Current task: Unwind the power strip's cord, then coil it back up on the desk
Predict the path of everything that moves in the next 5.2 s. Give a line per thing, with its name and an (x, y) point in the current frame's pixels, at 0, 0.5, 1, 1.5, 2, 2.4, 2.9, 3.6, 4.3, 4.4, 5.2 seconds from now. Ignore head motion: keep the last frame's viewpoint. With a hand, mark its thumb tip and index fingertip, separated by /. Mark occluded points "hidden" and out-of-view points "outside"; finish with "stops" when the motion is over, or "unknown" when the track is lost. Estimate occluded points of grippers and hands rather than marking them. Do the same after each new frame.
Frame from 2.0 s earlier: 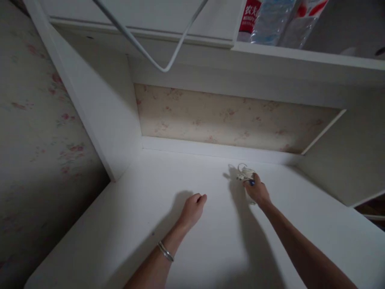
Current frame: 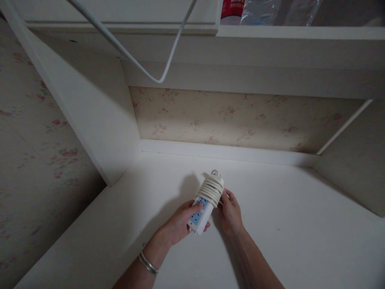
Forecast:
white power strip with blue sockets and cord: (205, 204) (214, 222) (199, 200) (201, 202) (207, 216) (192, 195) (200, 201) (194, 195) (213, 223) (214, 226) (194, 197)
left hand: (204, 203)/(208, 206) (207, 222)/(211, 221) (197, 199)/(201, 200) (198, 201)/(202, 202) (205, 216)/(208, 217) (193, 195)/(196, 195) (193, 200)/(200, 202) (193, 195)/(196, 196) (204, 223)/(210, 221) (204, 229)/(211, 225) (191, 197)/(196, 198)
right hand: (222, 189)/(220, 192) (237, 186)/(233, 186) (234, 186)/(231, 186) (214, 193)/(213, 196) unknown

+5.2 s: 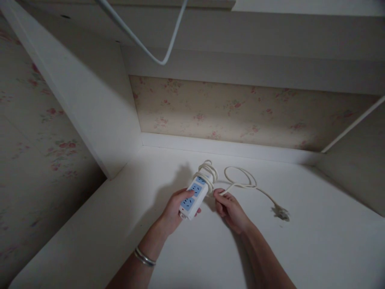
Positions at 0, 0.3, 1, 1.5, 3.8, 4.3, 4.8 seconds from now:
white power strip with blue sockets and cord: (196, 193) (206, 202) (198, 192) (198, 196) (120, 192) stops
left hand: (194, 193)/(199, 194) (200, 204)/(206, 205) (192, 193)/(197, 195) (191, 196)/(198, 200) (120, 193)/(119, 195) (118, 192)/(117, 191) (120, 194)/(114, 188)
right hand: (217, 192)/(216, 194) (223, 188)/(223, 186) (240, 184)/(238, 187) (220, 188)/(218, 186) (331, 194)/(334, 195) unknown

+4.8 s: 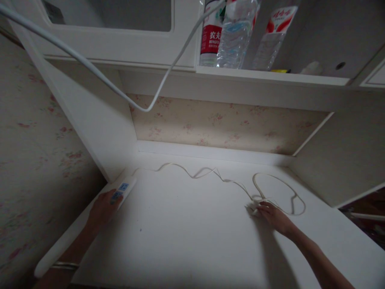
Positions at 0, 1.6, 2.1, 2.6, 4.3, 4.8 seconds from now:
white power strip with blue sockets and cord: (119, 195) (116, 199) (118, 203) (122, 202) (122, 184) (124, 185)
left hand: (120, 196)/(115, 191) (183, 197)/(184, 200) (162, 185)/(162, 186) (160, 184)/(161, 182) (155, 186)/(152, 178) (155, 186)/(154, 179)
right hand: (259, 211)/(255, 211) (255, 221)/(252, 219) unknown

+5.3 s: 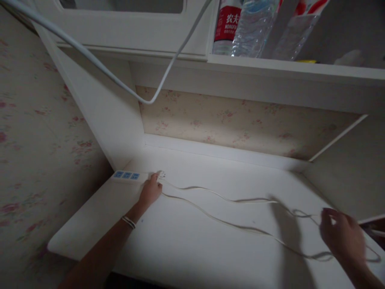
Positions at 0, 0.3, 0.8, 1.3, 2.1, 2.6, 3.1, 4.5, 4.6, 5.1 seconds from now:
left hand: (158, 183)/(157, 175) (165, 187)/(168, 175) (163, 185)/(165, 176) (169, 183)/(168, 183) (173, 190)/(172, 192) (171, 185)/(170, 188) (171, 189)/(175, 189) (183, 186)/(185, 191) (181, 183)/(183, 189) (164, 172)/(168, 174)

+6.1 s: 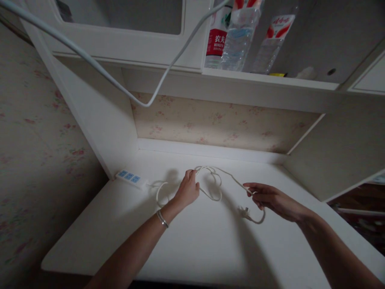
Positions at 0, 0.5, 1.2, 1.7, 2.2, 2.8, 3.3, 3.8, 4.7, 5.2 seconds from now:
left hand: (198, 184)/(199, 173) (192, 182)/(190, 180) (189, 169)/(191, 168) (192, 171)/(195, 171) (181, 172)/(182, 178) (176, 174)/(174, 182) (178, 185)/(179, 186) (185, 193)/(184, 197) (201, 196)/(203, 184) (195, 206)/(199, 197)
right hand: (254, 197)/(244, 187) (260, 184)/(254, 183) (246, 176)/(242, 167) (210, 175)/(209, 164) (240, 177)/(251, 182) (270, 188)/(277, 192) (267, 208)/(266, 201) (268, 219)/(267, 219) (228, 203)/(223, 201) (204, 204)/(200, 205)

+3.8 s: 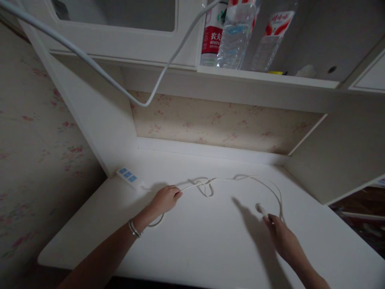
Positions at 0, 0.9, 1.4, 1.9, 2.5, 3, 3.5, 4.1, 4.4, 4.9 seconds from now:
white power strip with blue sockets and cord: (129, 177) (128, 177) (126, 177) (125, 177) (124, 177) (127, 178) (128, 185) stops
left hand: (181, 192)/(181, 196) (197, 195)/(199, 183) (191, 205)/(195, 196) unknown
right hand: (265, 220)/(264, 220) (223, 202)/(217, 201) (198, 203)/(194, 204) (180, 192)/(177, 193) (176, 194)/(175, 187) (185, 189)/(183, 189) (186, 164)/(186, 164) (165, 190)/(167, 178) (176, 189)/(175, 182) (262, 182)/(262, 179)

